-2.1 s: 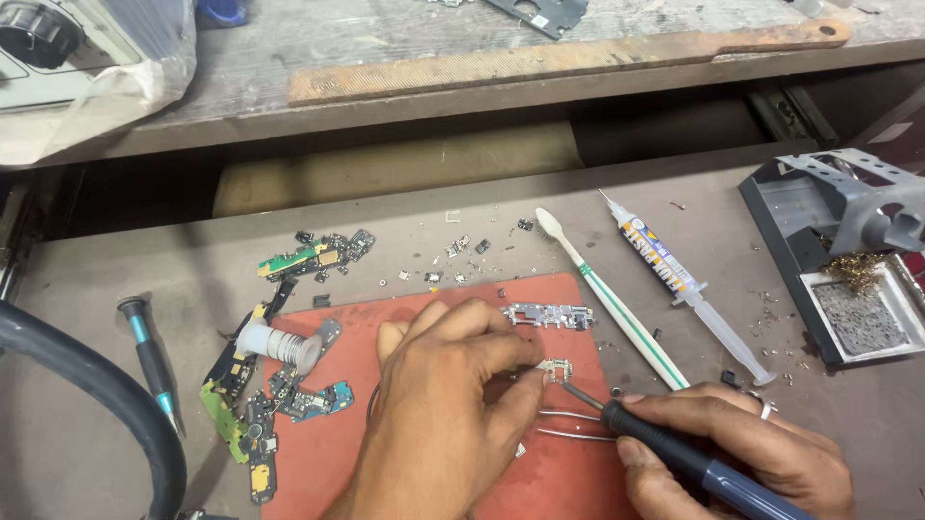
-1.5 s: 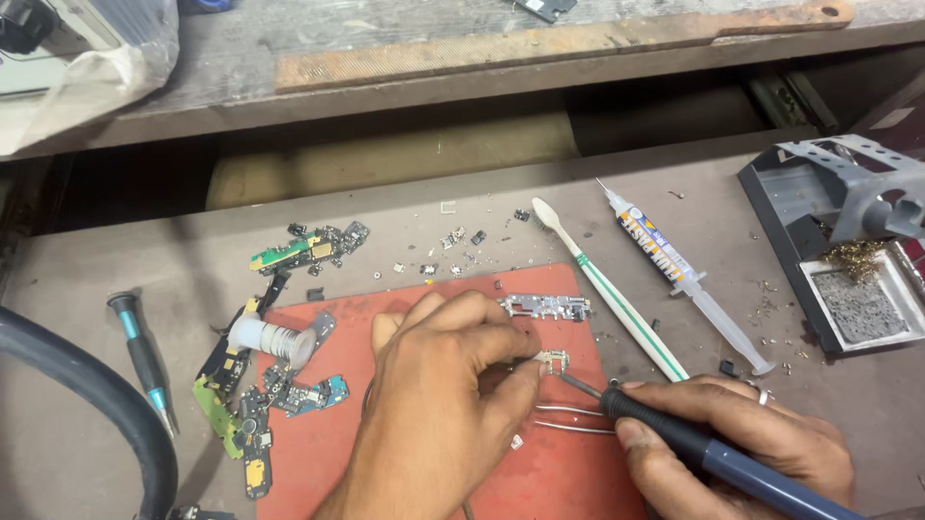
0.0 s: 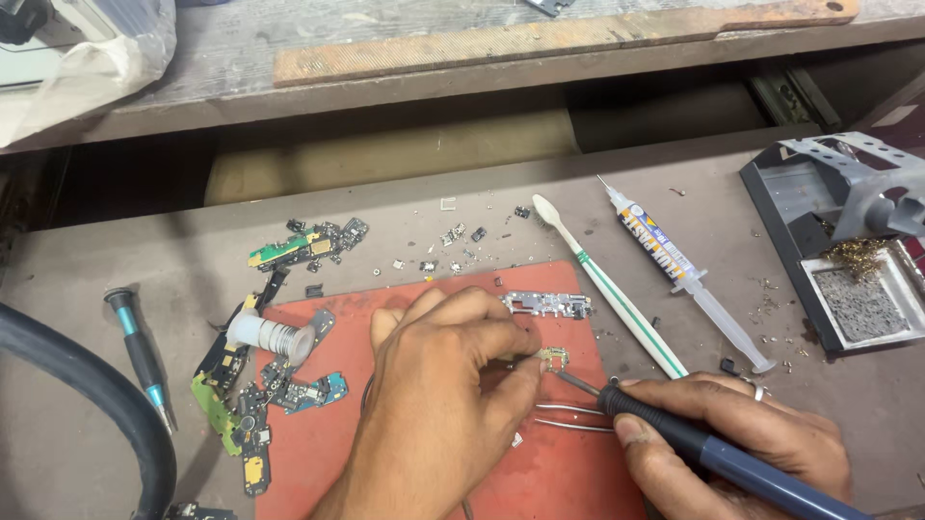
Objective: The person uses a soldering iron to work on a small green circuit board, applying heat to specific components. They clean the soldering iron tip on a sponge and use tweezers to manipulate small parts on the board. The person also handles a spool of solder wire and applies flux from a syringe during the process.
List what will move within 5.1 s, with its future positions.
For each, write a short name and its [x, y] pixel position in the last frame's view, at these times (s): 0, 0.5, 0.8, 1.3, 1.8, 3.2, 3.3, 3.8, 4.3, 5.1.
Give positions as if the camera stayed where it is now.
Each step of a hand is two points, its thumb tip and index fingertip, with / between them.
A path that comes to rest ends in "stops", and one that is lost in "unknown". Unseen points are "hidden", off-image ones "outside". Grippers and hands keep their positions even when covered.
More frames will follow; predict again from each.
blue and black soldering iron: [714, 454] [713, 455] [715, 452] [716, 452] [717, 450] [795, 405] [815, 405] [805, 400] [746, 407] [802, 400]
white spool of solder wire: [270, 335] [270, 335] [270, 335] [270, 335] [270, 335] [270, 335] [270, 335] [270, 335] [349, 329] [523, 315]
left hand: [533, 369]/[530, 357] [532, 369]/[529, 353] [534, 370]/[528, 355] [533, 370]/[527, 356] [533, 369]/[527, 357] [521, 377]/[527, 360] [523, 379]/[529, 359] [524, 379]/[527, 365] [306, 373]/[349, 328] [537, 351]/[554, 274]
right hand: [632, 421]/[638, 377] [629, 422]/[635, 380] [630, 423]/[635, 379] [633, 421]/[639, 377] [635, 419]/[634, 379] [798, 383]/[726, 365] [820, 362]/[729, 361] [810, 358]/[728, 357] [703, 364]/[663, 346] [736, 396]/[703, 349]

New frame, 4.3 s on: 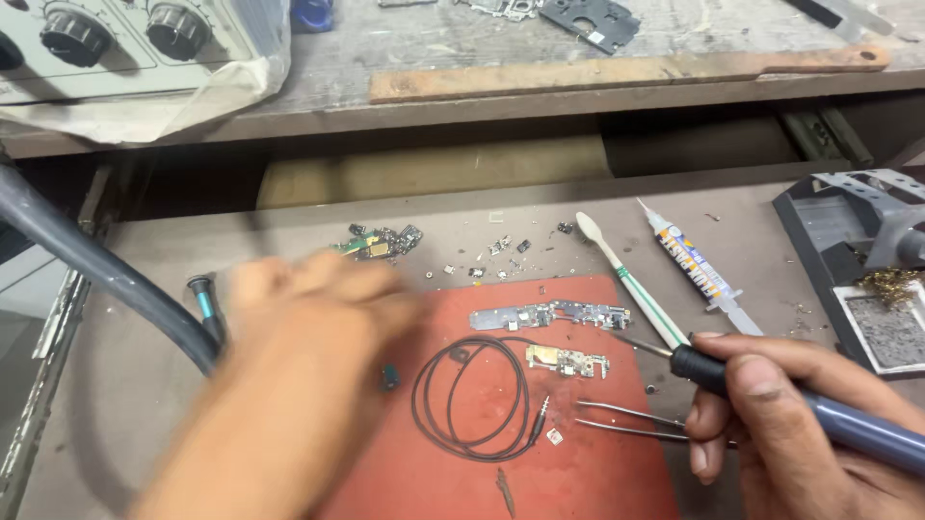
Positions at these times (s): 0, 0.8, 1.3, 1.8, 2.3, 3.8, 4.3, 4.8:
blue and black soldering iron: [788, 404] [839, 406] [861, 411] stops
white spool of solder wire: [413, 318] [589, 310] [605, 310] [599, 314] [600, 317] [588, 290] [554, 242] [474, 216]
left hand: [390, 350]/[428, 314] [607, 337]/[623, 273] [632, 321]/[652, 288] [615, 319]/[635, 290] [623, 318]/[639, 293] [594, 301]/[604, 266] [546, 260]/[548, 210] [458, 228]/[454, 185]
right hand: [749, 363]/[709, 348] [775, 400]/[743, 357] [806, 385]/[762, 360] [804, 391]/[763, 366] [799, 392]/[763, 366] [796, 390]/[758, 363] [800, 392]/[763, 363] [793, 389]/[759, 360]

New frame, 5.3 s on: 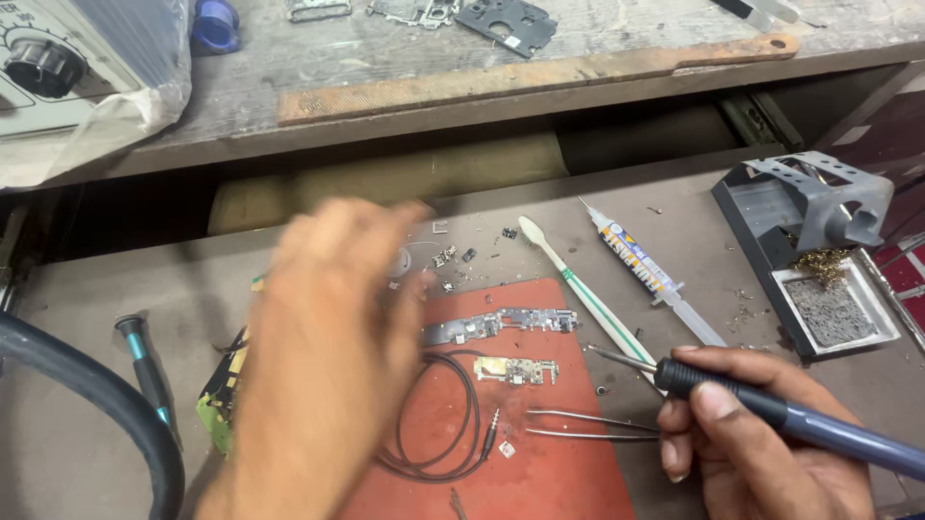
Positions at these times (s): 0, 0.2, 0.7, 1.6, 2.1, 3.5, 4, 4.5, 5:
blue and black soldering iron: [781, 415] [761, 437] [732, 438] [725, 421] [701, 406] [708, 395] [720, 393] stops
small green and gold circuit board: [516, 370] [516, 370] [537, 371] [509, 368] [562, 385] [543, 366] [554, 364] stops
left hand: [412, 287]/[413, 220] [486, 379]/[515, 333] [503, 400]/[523, 379] [478, 390]/[507, 352] [518, 401]/[558, 357] [572, 419]/[573, 373] [554, 404]/[536, 280] [565, 403]/[528, 289] [557, 398]/[512, 288]
right hand: [713, 395]/[690, 361] [679, 414]/[670, 371] [644, 408]/[644, 375] [651, 391]/[639, 348] [608, 399]/[609, 344] [617, 388]/[622, 337] [626, 385]/[635, 332] stops

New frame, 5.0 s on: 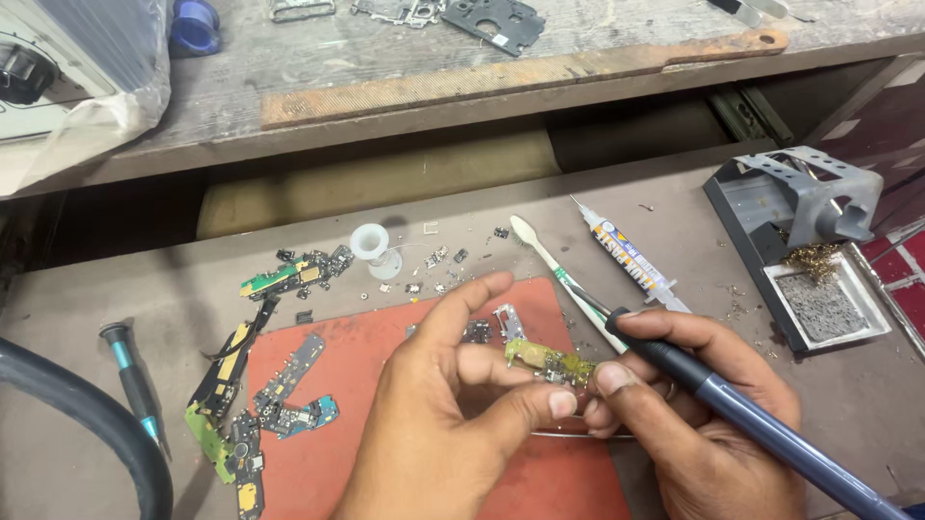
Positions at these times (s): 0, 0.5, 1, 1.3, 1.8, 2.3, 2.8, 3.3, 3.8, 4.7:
blue and black soldering iron: [714, 390] [714, 393] [711, 394] [709, 397] [706, 393] [704, 393] [702, 390] [697, 391] [695, 390] [723, 402]
small green and gold circuit board: [549, 363] [549, 358] [547, 357] [546, 357] [546, 359] [547, 361] [549, 356] [547, 355] [543, 357] [525, 350]
left hand: [554, 397]/[507, 286] [551, 387]/[501, 285] [557, 384]/[519, 283] [559, 382]/[518, 287] [557, 393]/[537, 303] [553, 396]/[560, 321] [540, 390]/[542, 289] [537, 388]/[515, 257] [542, 386]/[500, 278] [522, 376]/[530, 336]
right hand: [619, 381]/[628, 326] [620, 384]/[627, 329] [615, 388]/[622, 330] [616, 388]/[622, 330] [606, 393]/[613, 332] [607, 392]/[613, 336] [609, 389]/[615, 333] [602, 389]/[610, 334] [600, 391]/[604, 334] [686, 369]/[676, 315]

